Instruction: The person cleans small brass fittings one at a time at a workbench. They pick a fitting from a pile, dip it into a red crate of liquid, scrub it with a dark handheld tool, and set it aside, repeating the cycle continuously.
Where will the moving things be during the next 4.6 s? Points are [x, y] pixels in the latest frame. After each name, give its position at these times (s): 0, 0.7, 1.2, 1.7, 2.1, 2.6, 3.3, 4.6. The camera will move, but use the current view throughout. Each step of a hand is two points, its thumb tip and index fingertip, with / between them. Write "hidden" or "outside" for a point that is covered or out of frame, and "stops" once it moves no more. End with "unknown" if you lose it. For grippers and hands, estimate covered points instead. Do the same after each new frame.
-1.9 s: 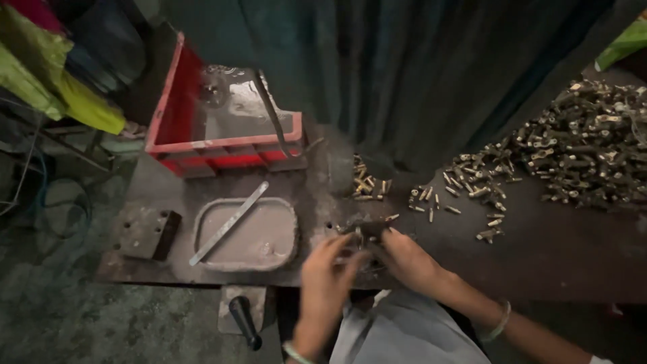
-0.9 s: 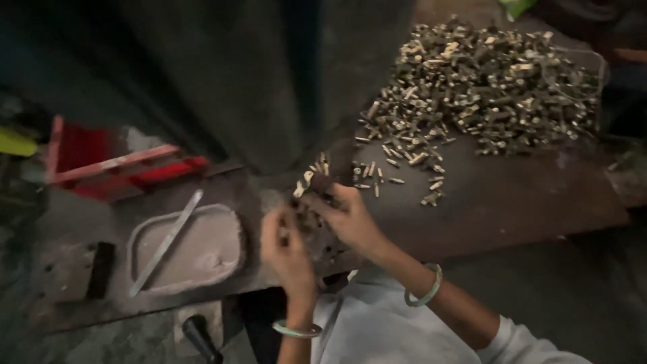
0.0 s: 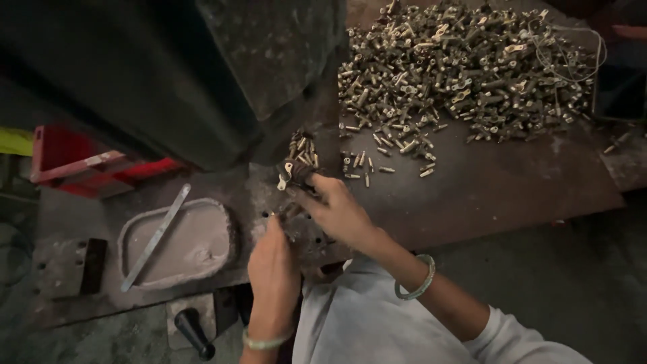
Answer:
dark handheld block tool: [301, 174] [309, 185] [309, 182] [308, 185] [308, 187] [311, 185] [309, 188] [307, 240]
flat brass fitting: [285, 177] [289, 183] [291, 186] [293, 188] [291, 189] [292, 187] [292, 190] hidden
left hand: [287, 244]/[277, 220] [284, 275]/[289, 260] [207, 273]/[207, 262] [255, 278]/[255, 271] [285, 273]/[278, 263] [273, 240]/[262, 221] [274, 269]/[263, 250] [214, 247]/[200, 226]
right hand: [291, 192]/[288, 180] [299, 204]/[297, 200] [301, 199]/[296, 199] [301, 201]/[293, 196] [300, 199]/[294, 196] [302, 198]/[296, 194] [302, 200]/[295, 195] [336, 257]/[327, 251]

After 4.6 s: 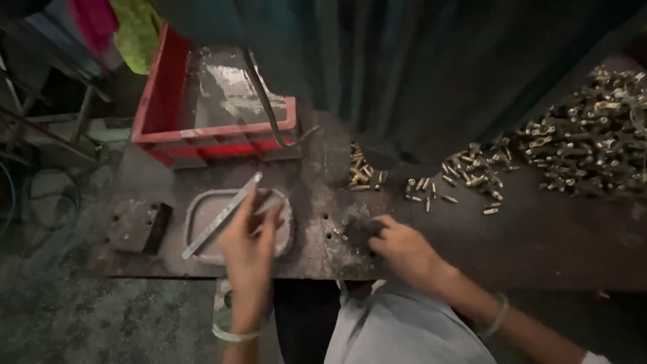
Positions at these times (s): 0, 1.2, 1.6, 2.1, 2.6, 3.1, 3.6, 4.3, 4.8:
dark handheld block tool: [362, 232] [385, 175] [388, 174] [381, 169] [386, 168] [380, 171] [387, 176] stops
small brass pin: hidden hidden hidden hidden hidden hidden hidden [281, 237] [347, 249]
left hand: [284, 218]/[273, 197] [479, 186]/[489, 169] [430, 218]/[423, 207] [454, 241]/[463, 224] [442, 279]/[446, 274] [427, 189]/[418, 187] [327, 266]/[329, 252] [270, 242]/[272, 234] [344, 263]/[338, 253]
right hand: [388, 254]/[381, 246] [374, 192]/[369, 179] [379, 189]/[377, 182] [371, 184]/[366, 171] [376, 183]/[370, 176] [369, 186]/[369, 175] [376, 194]/[369, 188] stops

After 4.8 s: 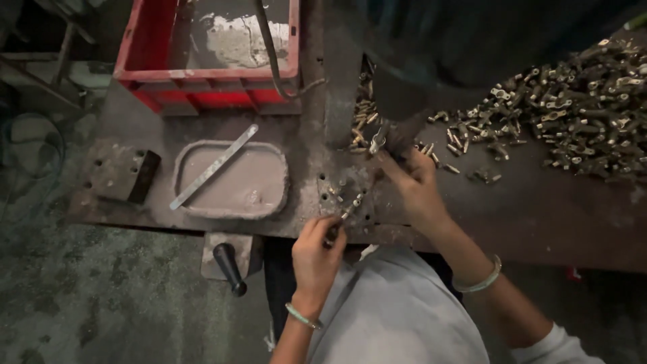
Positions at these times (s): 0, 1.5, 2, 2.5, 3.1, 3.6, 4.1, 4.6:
dark handheld block tool: [396, 145] [379, 175] [373, 224] [387, 167] [393, 148] [399, 153] [395, 148] [395, 154]
flat brass fitting: [377, 142] [365, 173] hidden hidden hidden hidden hidden hidden
flat brass fitting: hidden hidden hidden [371, 161] [372, 148] [379, 149] [377, 146] [375, 151]
left hand: [342, 228]/[337, 217] [355, 180]/[363, 157] [315, 224]/[317, 206] [372, 180]/[367, 155] [190, 129]/[180, 123] [184, 104]/[174, 104] [230, 118]/[217, 118] [228, 117]/[213, 117]
right hand: [381, 156]/[375, 152] [374, 180]/[366, 168] [387, 243]/[379, 228] [380, 180]/[372, 164] [376, 163]/[371, 164] [383, 163]/[377, 163] [382, 158]/[376, 166] [381, 164]/[376, 167]

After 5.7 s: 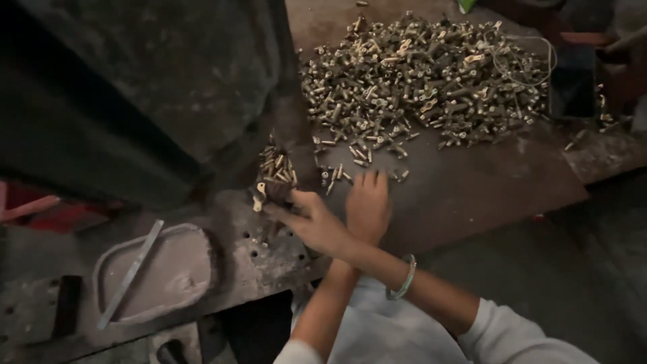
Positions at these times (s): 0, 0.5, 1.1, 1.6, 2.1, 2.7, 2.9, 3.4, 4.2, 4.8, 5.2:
dark handheld block tool: [278, 193] [277, 187] [275, 187] [276, 190] [281, 204] [279, 202] [277, 207] [281, 204] [286, 205] [296, 213] [299, 218]
flat brass fitting: [260, 197] [259, 197] [260, 199] [260, 201] [265, 206] [263, 208] [260, 212] [264, 209] [268, 209] [278, 215] [270, 227]
small brass pin: hidden hidden hidden hidden hidden [214, 283] [262, 285] [273, 275] hidden hidden hidden
left hand: [381, 198]/[381, 177] [335, 286]/[336, 284] [287, 280]/[292, 249] [325, 234]/[323, 226] [175, 305]/[172, 294] [205, 302]/[207, 293] [258, 301]/[254, 298] [272, 288]/[264, 284] [257, 280]/[244, 264] [210, 267]/[189, 251] [244, 261]/[235, 241]
right hand: [269, 211]/[259, 200] [273, 206]/[262, 201] [274, 208]/[263, 204] [272, 212]/[267, 211] [275, 218]/[269, 214] [274, 220]/[268, 216] [268, 221]/[262, 220] [273, 219]/[267, 217] [276, 221]/[272, 222] [285, 229]/[276, 221] [289, 228]/[282, 217]

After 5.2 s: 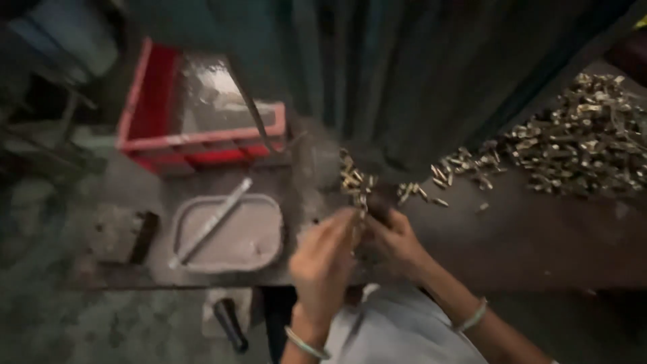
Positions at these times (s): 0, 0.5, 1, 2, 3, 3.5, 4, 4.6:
dark handheld block tool: [378, 207] [405, 204] [420, 222] [355, 233] [377, 190] [370, 181] [343, 192] [339, 183]
left hand: [346, 225]/[351, 203] [291, 223]/[289, 210] [292, 213]/[292, 206] [246, 194]/[252, 179] [395, 234]/[400, 235] [427, 156]/[425, 153] [401, 286]/[408, 291] [342, 263]/[346, 230]
right hand: [367, 214]/[361, 203] [392, 212]/[384, 199] [411, 231]/[402, 225] [368, 254]/[369, 249] [364, 204]/[361, 195] [361, 198]/[364, 189] [342, 205]/[349, 190] [337, 203]/[348, 201]

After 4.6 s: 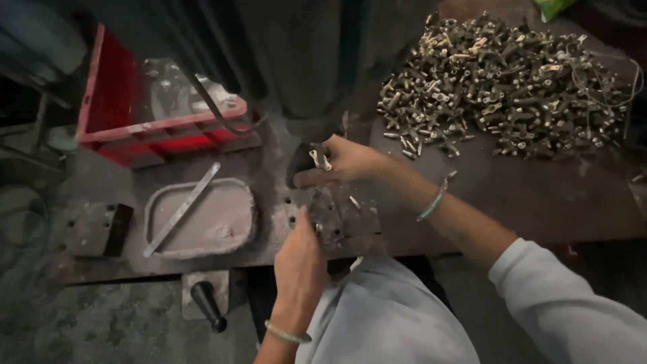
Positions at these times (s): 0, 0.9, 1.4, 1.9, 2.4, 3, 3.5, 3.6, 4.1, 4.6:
dark handheld block tool: [300, 165] [306, 154] [308, 159] [299, 159] [304, 157] [299, 158] [314, 184] [316, 176] [320, 223] [324, 195]
flat brass fitting: [319, 158] [325, 169] [325, 171] [318, 171] [321, 168] [318, 167] [328, 191] [334, 182] hidden hidden
small brass pin: hidden hidden [241, 234] [303, 243] hidden hidden hidden hidden hidden hidden
left hand: [313, 245]/[314, 212] [240, 244]/[237, 232] [233, 239]/[235, 232] [301, 256]/[295, 249] [302, 220]/[295, 206] [291, 232]/[282, 214] [293, 208]/[290, 184] [286, 204]/[284, 182] [250, 253]/[249, 238] [310, 214]/[297, 196]
right hand: [299, 185]/[311, 183] [295, 166]/[296, 162] [297, 165]/[299, 167] [287, 166]/[289, 167] [294, 166]/[296, 166] [293, 162]/[308, 182] [313, 181]/[313, 182] [312, 190]/[313, 185] [347, 253]/[340, 241] [323, 216]/[319, 197]

